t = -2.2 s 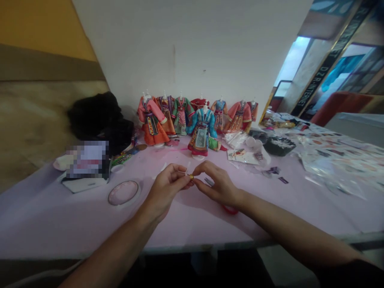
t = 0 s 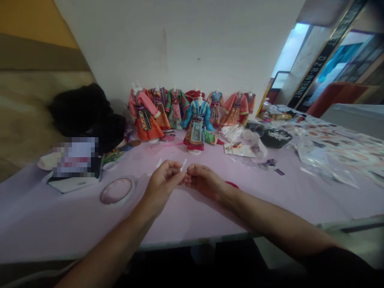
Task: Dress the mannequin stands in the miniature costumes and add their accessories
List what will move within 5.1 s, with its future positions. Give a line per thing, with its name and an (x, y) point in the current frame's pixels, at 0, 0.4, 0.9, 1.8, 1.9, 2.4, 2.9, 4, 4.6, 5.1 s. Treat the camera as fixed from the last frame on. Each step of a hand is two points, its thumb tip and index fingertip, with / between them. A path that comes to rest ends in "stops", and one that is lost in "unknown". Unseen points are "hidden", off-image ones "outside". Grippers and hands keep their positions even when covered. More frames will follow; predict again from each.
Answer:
small gold ornament: hidden (165, 205) (171, 193) (183, 172) (186, 171) (185, 174) (185, 177) (183, 174) (185, 175) (198, 153)
small white tape strip: (183, 165) (171, 158) (165, 155) (174, 159) (178, 161) (184, 167) (181, 166) (177, 166) (178, 172) (177, 156)
left hand: (187, 171)/(180, 167) (176, 165)/(170, 161) (168, 162)/(164, 159) (179, 168)/(172, 162) (184, 171)/(177, 164) (188, 176)/(182, 170) (186, 175)/(180, 169) (184, 172)/(176, 166) (186, 174)/(180, 170) (185, 162)/(176, 160)
right hand: (189, 171)/(191, 173) (191, 172)/(194, 173) (167, 207)/(166, 206) (184, 177)/(186, 171) (186, 177)/(189, 171) (185, 182)/(188, 176) (184, 182)/(188, 177) (188, 174)/(189, 174) (189, 178)/(188, 180) (194, 157)/(199, 158)

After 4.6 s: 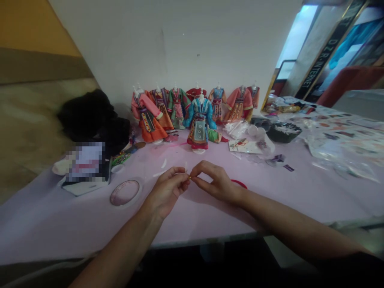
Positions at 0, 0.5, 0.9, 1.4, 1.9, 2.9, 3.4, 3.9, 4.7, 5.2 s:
small gold ornament: (190, 177) (199, 155) (201, 138) (201, 131) (201, 126) hidden hidden hidden hidden hidden
small white tape strip: (182, 174) (181, 157) (191, 129) (194, 123) (194, 116) hidden hidden hidden hidden hidden
left hand: (190, 175)/(185, 171) (189, 163)/(180, 161) (200, 137)/(189, 129) (200, 129)/(191, 125) (197, 122)/(191, 118) (194, 106)/(190, 104) (195, 106)/(190, 104) (196, 109)/(191, 108) (196, 110)/(192, 105) (200, 114)/(192, 105)
right hand: (193, 179)/(193, 181) (198, 157)/(203, 158) (201, 141)/(205, 143) (201, 130)/(204, 134) (202, 124)/(205, 128) (199, 117)/(202, 120) (200, 115)/(203, 119) (200, 119)/(204, 122) (202, 115)/(204, 118) (201, 115)/(204, 118)

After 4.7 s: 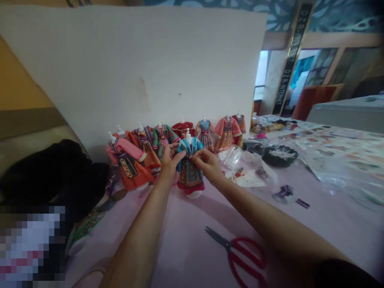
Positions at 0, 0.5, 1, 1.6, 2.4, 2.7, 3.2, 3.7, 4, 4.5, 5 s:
left hand: (185, 152)/(179, 146) (189, 156)/(180, 144) stops
right hand: (191, 158)/(195, 160) (191, 157)/(194, 159) (192, 156)/(197, 154) (191, 157)/(189, 152) (193, 156)/(190, 152) stops

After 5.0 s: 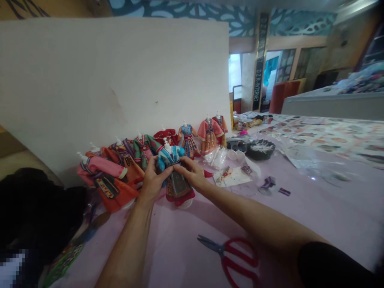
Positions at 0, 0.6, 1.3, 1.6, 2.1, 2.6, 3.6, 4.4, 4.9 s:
right hand: (174, 166)/(175, 163) (174, 166)/(174, 162) (176, 166)/(174, 166) (175, 169)/(175, 167) (176, 168)/(176, 170) (175, 169)/(176, 170) (175, 168)/(176, 169) (176, 168)/(176, 169) (177, 169)/(179, 171)

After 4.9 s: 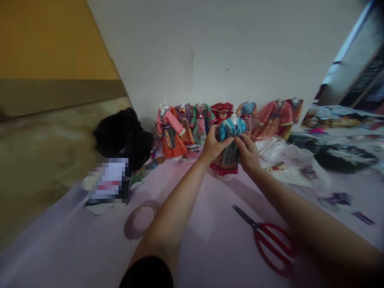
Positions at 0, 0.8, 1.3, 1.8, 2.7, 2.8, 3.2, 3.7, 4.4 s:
small white tape strip: hidden hidden hidden hidden (200, 118) (205, 123) (233, 147) (250, 157) (264, 166)
clear accessory packet with white card: (292, 175) (292, 175) (292, 175) (292, 175) (292, 175) (292, 175) (292, 175) (281, 172) (290, 167)
left hand: (233, 139)/(223, 129) (230, 136)/(220, 127) (230, 135)/(219, 128) (218, 132)/(215, 128) (194, 113)/(195, 117) (202, 115)/(200, 117) (242, 154)/(232, 145) (269, 170)/(261, 160) (268, 170)/(261, 162)
right hand: (233, 139)/(231, 143) (234, 135)/(228, 134) (233, 135)/(230, 133) (241, 137)/(233, 140) (274, 123)/(267, 132) (288, 112)/(282, 122) (296, 138)/(292, 142) (268, 167)/(265, 166) (294, 154)/(290, 159)

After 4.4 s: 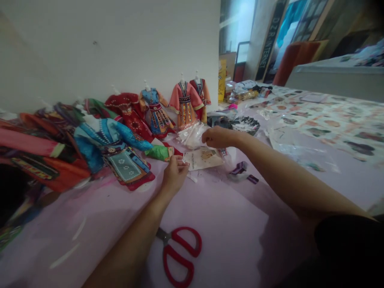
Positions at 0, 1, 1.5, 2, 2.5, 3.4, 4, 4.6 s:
small white tape strip: (185, 162) hidden hidden hidden hidden (184, 158) (183, 155) hidden
clear accessory packet with white card: (203, 158) (203, 163) (202, 161) (200, 160) (202, 160) (202, 159) (205, 162) (208, 168)
left hand: (189, 166)/(182, 160) (188, 170)/(185, 163) (187, 168)/(184, 161) (188, 165)/(182, 159) (188, 164)/(182, 159) (188, 164)/(182, 158) (185, 163)/(181, 155) (193, 156)/(194, 146)
right hand: (208, 142)/(206, 147) (196, 155)/(194, 159) (186, 153)/(186, 148) (196, 153)/(193, 154) (196, 154)/(193, 154) (200, 155)/(195, 152) (197, 153)/(199, 153) (199, 155)/(199, 156)

